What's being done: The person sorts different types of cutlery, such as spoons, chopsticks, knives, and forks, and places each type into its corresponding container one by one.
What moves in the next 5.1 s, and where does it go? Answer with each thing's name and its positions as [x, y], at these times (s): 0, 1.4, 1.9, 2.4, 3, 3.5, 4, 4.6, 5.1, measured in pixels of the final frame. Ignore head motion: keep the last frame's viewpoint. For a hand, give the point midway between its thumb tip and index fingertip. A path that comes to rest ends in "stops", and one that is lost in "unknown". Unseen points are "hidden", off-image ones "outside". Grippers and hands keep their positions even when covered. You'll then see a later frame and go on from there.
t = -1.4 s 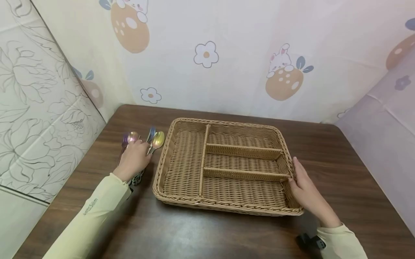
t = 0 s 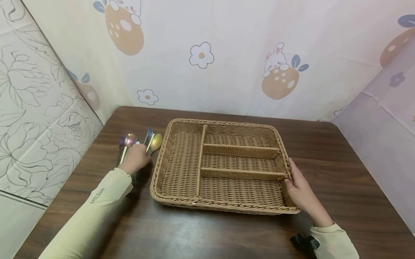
iridescent gold spoon: [146, 156] [143, 151] [145, 144] [164, 141] [197, 139] [225, 145] [241, 153] [242, 159] [240, 162]
left hand: [150, 158] [145, 156] [149, 146] [168, 144] [199, 142] [227, 146] [242, 153] [244, 160] [244, 157]

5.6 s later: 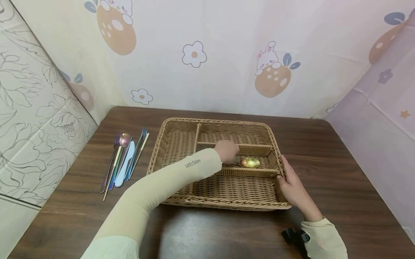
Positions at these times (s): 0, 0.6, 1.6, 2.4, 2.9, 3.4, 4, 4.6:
pale wooden chopstick: [139, 155] [139, 155] [139, 155] [139, 155] [139, 155] [139, 154] [141, 153] [146, 133]
left hand: [239, 157] [239, 159] [237, 149] [172, 129] [148, 137] [145, 143] [146, 145] [152, 130]

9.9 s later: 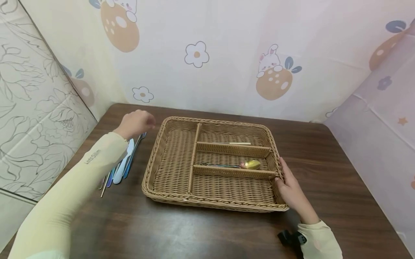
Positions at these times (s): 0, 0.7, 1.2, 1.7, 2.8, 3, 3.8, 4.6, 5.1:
blue fork: [132, 154] [133, 151] [134, 151] [135, 149] [170, 135] [177, 138] [221, 161] [234, 172] [234, 181]
left hand: [160, 126] [139, 143] [140, 144] [141, 143] [174, 131] [183, 136] [230, 163] [243, 175] [241, 182]

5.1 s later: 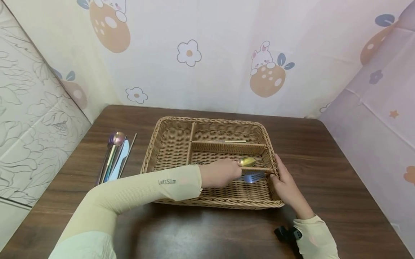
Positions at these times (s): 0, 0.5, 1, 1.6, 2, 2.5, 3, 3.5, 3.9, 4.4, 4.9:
blue fork: [230, 179] [225, 184] [224, 188] stops
metal chopstick: [128, 155] [128, 155] [128, 155] [128, 155] [128, 155] [128, 155] [128, 155] [127, 156] [127, 156] [128, 156] [127, 145]
left hand: [237, 180] [239, 183] [241, 187] [240, 185] [229, 174] [187, 150] [131, 148] [130, 155] [129, 157] [133, 160] [132, 147]

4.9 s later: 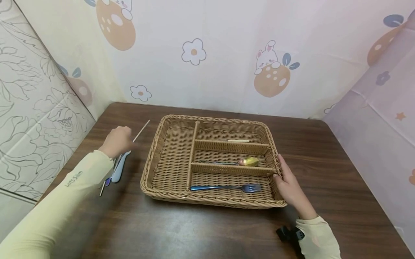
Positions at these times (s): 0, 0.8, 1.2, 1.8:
metal chopstick: [132, 142] [151, 127] [166, 125] [192, 122]
left hand: [136, 145] [156, 128] [169, 127] [194, 124]

